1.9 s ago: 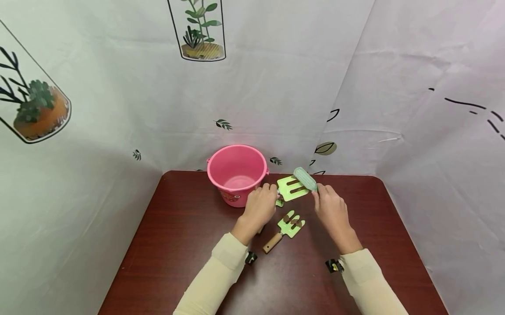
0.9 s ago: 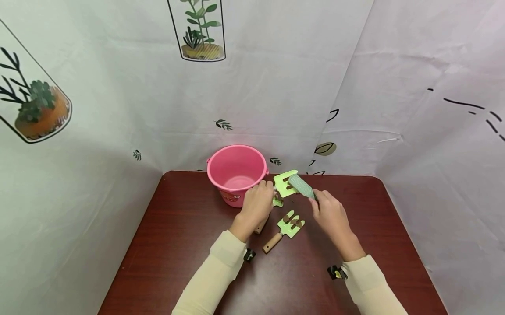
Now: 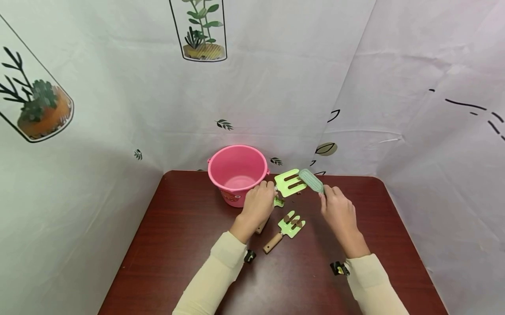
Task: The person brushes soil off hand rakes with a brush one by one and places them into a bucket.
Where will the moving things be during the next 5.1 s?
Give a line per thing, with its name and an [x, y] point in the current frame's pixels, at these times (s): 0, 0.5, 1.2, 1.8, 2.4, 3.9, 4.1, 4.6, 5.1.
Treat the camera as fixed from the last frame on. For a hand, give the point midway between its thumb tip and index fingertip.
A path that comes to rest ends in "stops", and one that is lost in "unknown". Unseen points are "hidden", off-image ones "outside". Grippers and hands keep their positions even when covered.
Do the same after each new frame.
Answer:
pale green scrub brush: [316, 185] [316, 183] [310, 187] [320, 181] [311, 188] [306, 190] [307, 190] [319, 184] [321, 183]
right hand: [322, 192] [321, 190] [314, 194] [325, 189] [316, 196] [311, 198] [312, 197] [324, 191] [327, 190]

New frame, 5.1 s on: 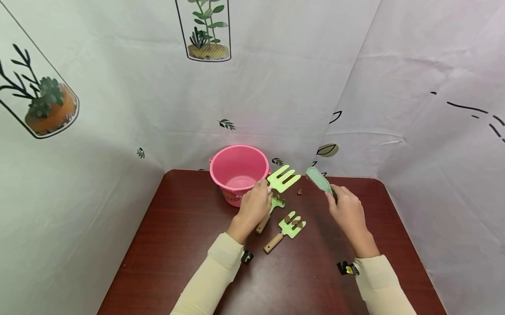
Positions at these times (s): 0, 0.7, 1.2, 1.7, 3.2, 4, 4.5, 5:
pale green scrub brush: [323, 184] [318, 185] [309, 187] [297, 188] [304, 185] [312, 187] [319, 190] [319, 190]
green three-tined hand fork with wooden handle: [273, 185] [275, 185] [274, 187] [275, 189] [276, 191] [277, 194] [266, 184] [250, 175]
left hand: [265, 191] [267, 193] [267, 192] [270, 195] [270, 197] [269, 199] [259, 193] [242, 183]
right hand: [328, 191] [323, 192] [314, 194] [301, 196] [308, 193] [315, 195] [324, 197] [326, 198]

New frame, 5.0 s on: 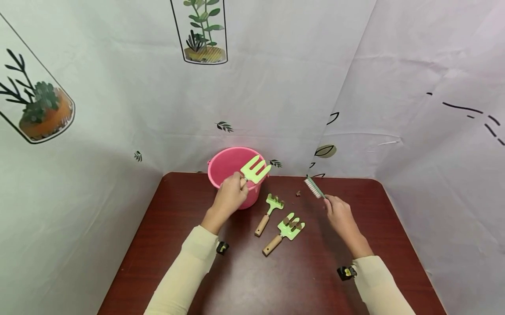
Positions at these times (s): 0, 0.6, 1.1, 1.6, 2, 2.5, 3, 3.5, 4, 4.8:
pale green scrub brush: [317, 191] [319, 192] [317, 195] [317, 197] [318, 197] [318, 198] [319, 197] [320, 197] [322, 200] [322, 203]
green three-tined hand fork with wooden handle: [248, 177] [234, 171] [234, 173] [239, 183] [240, 187] hidden hidden hidden [233, 188] [233, 188]
left hand: [240, 185] [228, 180] [227, 177] [231, 183] [233, 185] [230, 185] [232, 182] [242, 169] [254, 182] [265, 215]
right hand: [324, 199] [326, 201] [325, 204] [324, 206] [324, 207] [325, 207] [325, 206] [327, 207] [328, 210] [328, 212]

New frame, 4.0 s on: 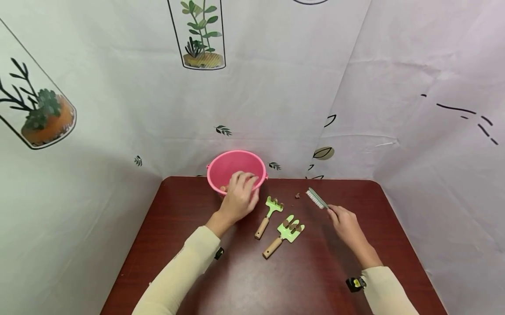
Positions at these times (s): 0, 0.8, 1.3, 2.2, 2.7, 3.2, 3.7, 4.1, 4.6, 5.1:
pale green scrub brush: [320, 201] [321, 204] [321, 207] [318, 209] [315, 206] [309, 200] [300, 199] [295, 198] [300, 194] [305, 192]
small green hand rake with wooden handle: [270, 214] [270, 214] [270, 213] [268, 214] [268, 207] [271, 202] stops
left hand: [253, 184] [264, 217] [264, 226] [259, 224] [259, 213] [263, 207] [261, 202] stops
right hand: [327, 211] [328, 213] [326, 216] [324, 218] [319, 212] [312, 207] [304, 206] [300, 205] [305, 201] [309, 199]

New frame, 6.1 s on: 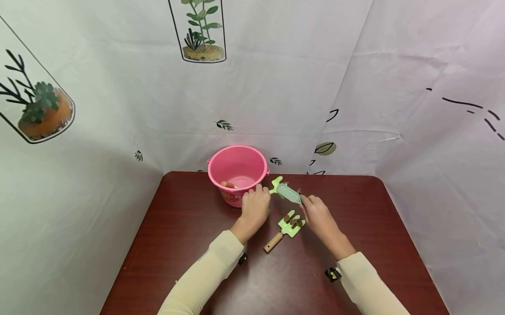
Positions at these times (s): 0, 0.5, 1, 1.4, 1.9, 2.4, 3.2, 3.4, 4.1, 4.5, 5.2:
pale green scrub brush: [294, 196] [297, 195] [302, 192] [299, 191] [292, 194] [298, 190] [293, 191] [292, 193] [298, 191] [300, 191] [307, 188]
right hand: [299, 203] [303, 201] [308, 199] [304, 198] [297, 199] [304, 196] [299, 197] [297, 199] [304, 197] [306, 197] [312, 195]

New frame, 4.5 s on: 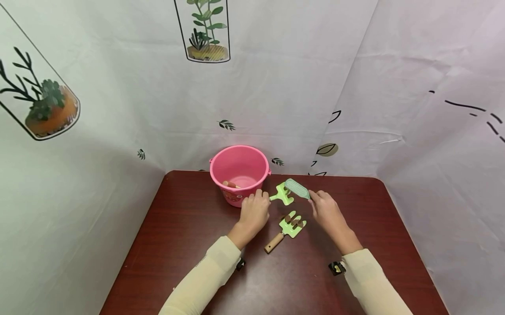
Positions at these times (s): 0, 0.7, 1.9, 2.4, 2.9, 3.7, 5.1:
right hand: [308, 198] [314, 195] [310, 198] [316, 198] [306, 198] [305, 203] [299, 202]

